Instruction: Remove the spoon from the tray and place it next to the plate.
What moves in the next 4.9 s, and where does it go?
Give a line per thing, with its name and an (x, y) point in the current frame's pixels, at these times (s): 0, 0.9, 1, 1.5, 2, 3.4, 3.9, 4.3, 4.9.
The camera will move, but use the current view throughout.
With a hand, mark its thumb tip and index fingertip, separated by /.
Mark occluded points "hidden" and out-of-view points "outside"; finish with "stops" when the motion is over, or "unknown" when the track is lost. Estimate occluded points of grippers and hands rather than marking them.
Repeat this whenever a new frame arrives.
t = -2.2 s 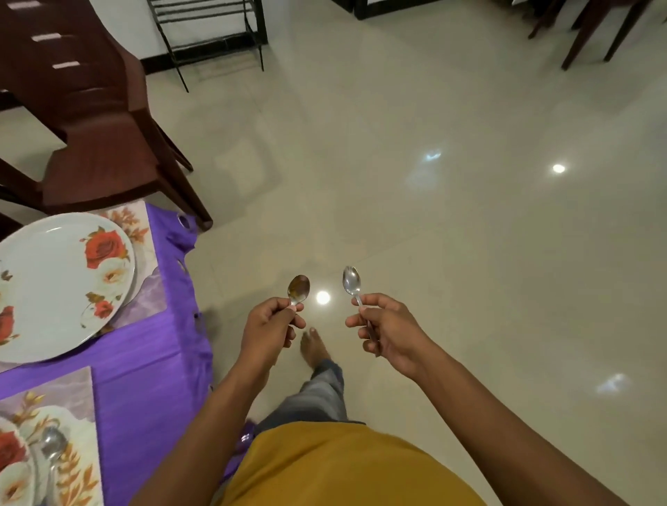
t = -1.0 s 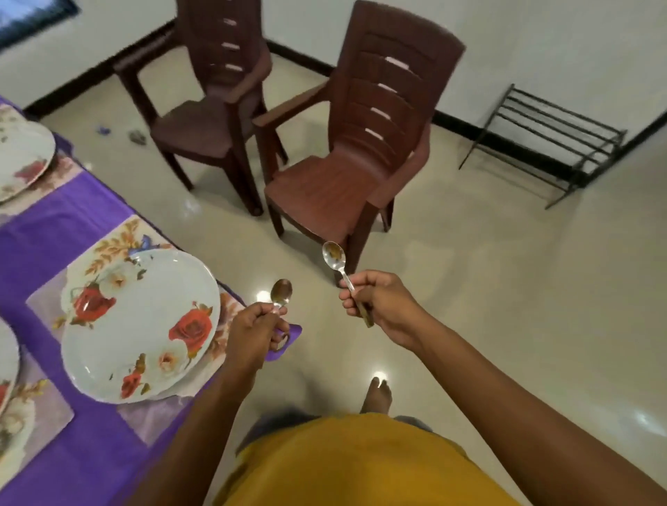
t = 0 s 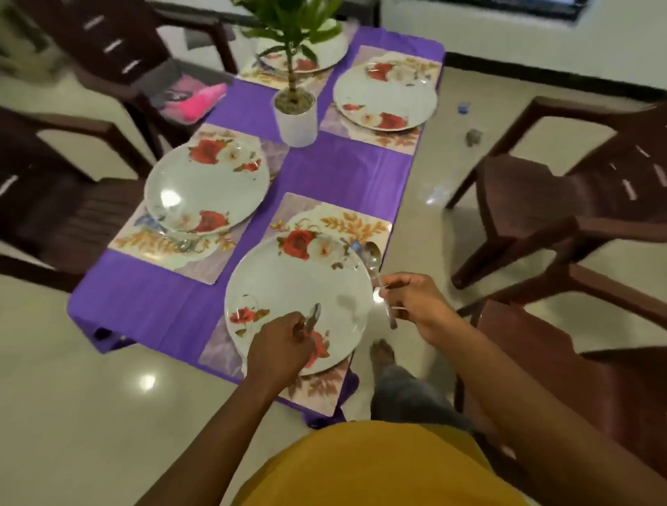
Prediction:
steel spoon: (380, 282) (326, 226) stops
steel spoon: (310, 326) (309, 292) (309, 293) (309, 293) (308, 293) (426, 108) (443, 71) (429, 57) (398, 62)
left hand: (309, 338)/(304, 341) (329, 289)/(288, 278) (328, 290)/(289, 278) (325, 294)/(286, 280) (325, 295)/(287, 280) (446, 115)/(426, 103) (432, 91)/(410, 85) (414, 91)/(385, 83) (409, 95)/(382, 82)
right hand: (383, 297)/(376, 287) (337, 226)/(330, 226) (335, 228)/(328, 227) (333, 232)/(326, 225) (337, 228)/(326, 218) (431, 110)/(429, 115) (446, 73)/(442, 72) (434, 58)/(429, 56) (404, 57)/(400, 58)

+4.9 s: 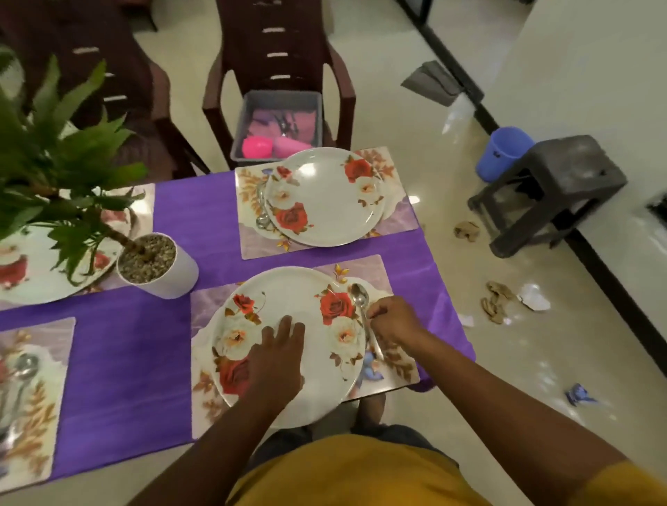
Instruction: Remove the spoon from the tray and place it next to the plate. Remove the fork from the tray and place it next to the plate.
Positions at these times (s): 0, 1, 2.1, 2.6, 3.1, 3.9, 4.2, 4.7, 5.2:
left hand: (305, 373)/(300, 323) (307, 373)/(298, 322) (312, 360)/(301, 324) (360, 320)/(362, 308) (461, 281)/(468, 272) (506, 198)/(506, 190) (459, 161)/(460, 155) (406, 101)/(408, 96) (369, 75)/(370, 66)
right hand: (379, 323)/(367, 319) (367, 320)/(368, 313) (382, 309)/(381, 299) (416, 298)/(412, 296) (503, 258)/(497, 258) (533, 170)/(527, 173) (491, 122)/(487, 125) (420, 68)/(417, 73) (367, 33)/(365, 41)

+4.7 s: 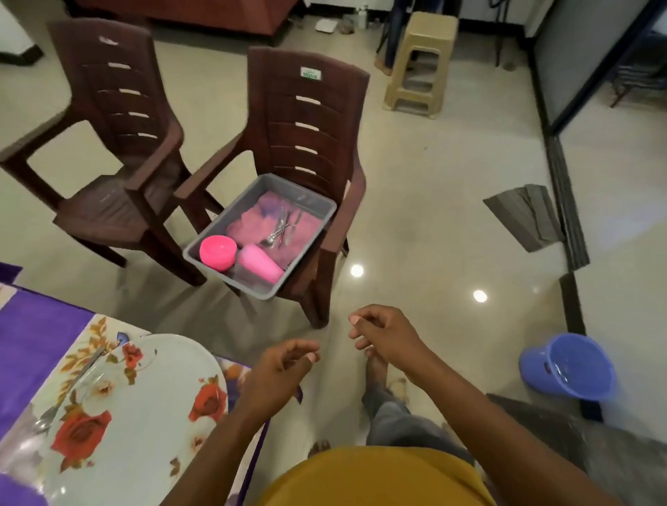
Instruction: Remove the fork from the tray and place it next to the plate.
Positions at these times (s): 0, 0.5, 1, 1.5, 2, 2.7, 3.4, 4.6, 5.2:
bunch of steel forks: (276, 232) (276, 232) (276, 232) (276, 232) (276, 232) (271, 232) (269, 242) (275, 245) (283, 247)
left hand: (309, 355)/(318, 348) (303, 274)/(308, 263) (266, 234)/(270, 225) (264, 235)/(265, 228) (273, 236)/(273, 228) (277, 239)/(277, 232) (263, 240)/(266, 236) (258, 245)/(271, 238) (272, 245)/(280, 239)
right hand: (354, 316)/(349, 319) (334, 215)/(331, 220) (285, 183)/(285, 190) (284, 215)/(283, 218) (276, 231)/(269, 231) (272, 231)/(271, 233) (275, 237)/(270, 241) (278, 236)/(277, 235) (284, 213)/(280, 217)

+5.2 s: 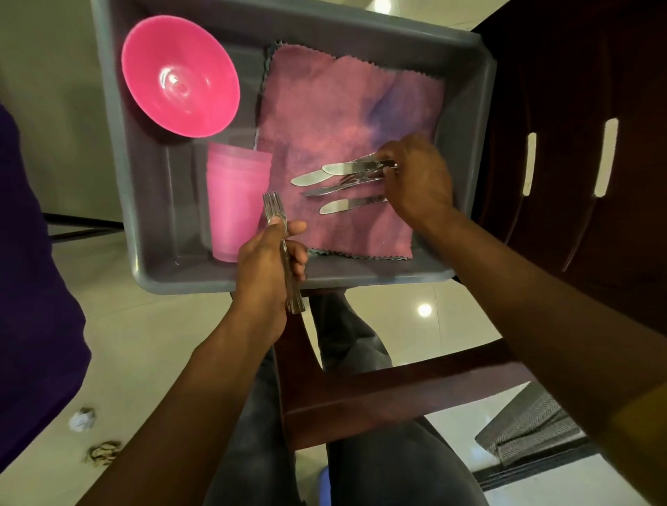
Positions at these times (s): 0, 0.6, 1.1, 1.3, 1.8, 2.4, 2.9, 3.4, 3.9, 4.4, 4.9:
bunch of steel forks: (285, 250) (281, 253) (284, 263) (290, 264) (297, 323) hidden hidden hidden hidden hidden hidden
steel fork: (373, 176) (376, 178) (391, 201) (423, 198) hidden hidden hidden hidden hidden hidden hidden
steel table knife: (342, 187) (342, 187) (358, 202) (398, 198) (398, 198) (398, 198) (398, 198) (398, 198) hidden hidden hidden
left hand: (277, 221)/(304, 228) (282, 228)/(303, 230) (292, 236)/(309, 237) (298, 234)/(315, 233) (283, 200)/(328, 217) outside unknown
right hand: (391, 169)/(379, 161) (402, 176)/(393, 162) (419, 205)/(406, 198) (443, 211)/(435, 211) (437, 214)/(436, 200) outside/(82, 453) unknown

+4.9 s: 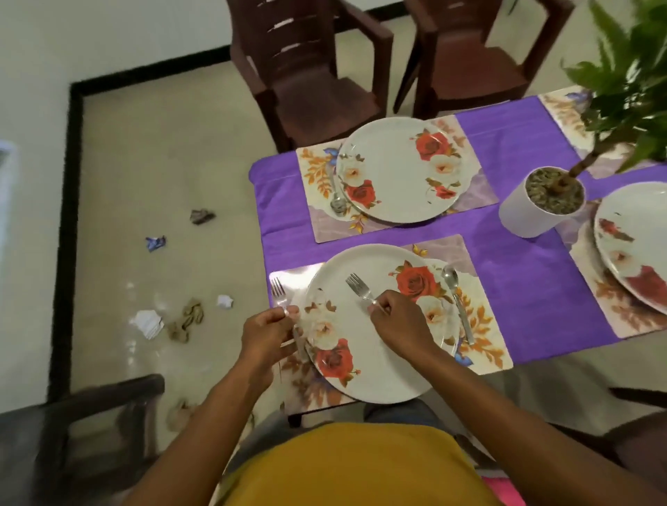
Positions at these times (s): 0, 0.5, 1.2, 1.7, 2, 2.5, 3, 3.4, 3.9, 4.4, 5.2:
bunch of steel forks: (371, 299) (379, 312) (381, 325) (383, 327) (382, 327) (382, 327) (380, 327) (380, 328) (376, 327) (372, 329) (371, 330)
steel fork: (290, 316) (290, 345) (288, 342) (293, 340) (295, 339) (298, 337) (292, 340) stops
left hand: (295, 316)/(299, 314) (296, 350)/(295, 344) (292, 342)/(285, 340) (291, 341)/(285, 337) (296, 338)/(289, 337) (296, 335)/(291, 334) (292, 337)/(285, 336) (303, 331)/(285, 337) (298, 329)/(284, 338) (295, 326)/(285, 338) (294, 322)/(286, 339)
right hand: (375, 305)/(376, 313) (385, 333)/(383, 309) (384, 349)/(379, 310) (383, 348)/(379, 309) (384, 347)/(379, 308) (385, 347)/(379, 308) (384, 348)/(377, 308) (383, 348)/(378, 308) (380, 348)/(376, 310) (376, 346)/(373, 311) (375, 345)/(373, 308)

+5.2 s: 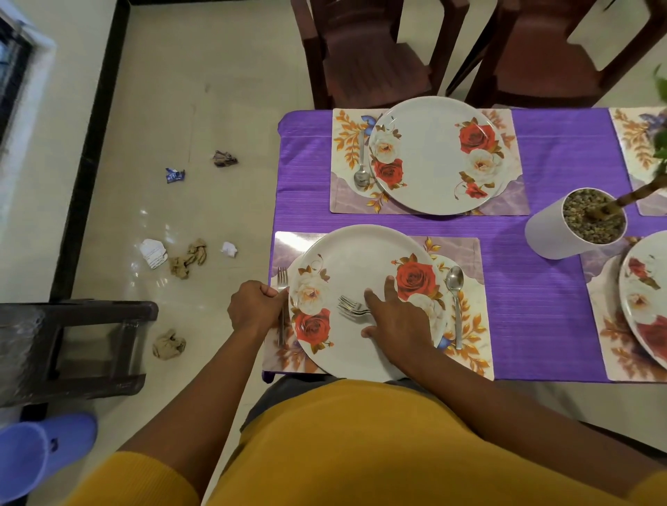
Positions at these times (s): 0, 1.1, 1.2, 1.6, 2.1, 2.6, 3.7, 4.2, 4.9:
bunch of steel forks: (363, 311) (365, 312) (365, 313) (364, 313) (375, 291) (382, 282) (557, 309) (583, 313) (595, 303)
left hand: (289, 285)/(278, 299) (280, 304)/(276, 298) (279, 303)/(277, 298) (282, 303)/(277, 297) (304, 290)/(303, 284) (380, 280)/(394, 281) (563, 306)/(563, 323) (588, 317)/(588, 327) (605, 314)/(608, 322)
right hand: (363, 327)/(370, 291) (361, 330)/(370, 292) (362, 329)/(370, 292) (362, 330)/(370, 291) (365, 307)/(377, 280) (386, 287)/(383, 283) (569, 325)/(571, 323) (628, 334)/(623, 325) outside

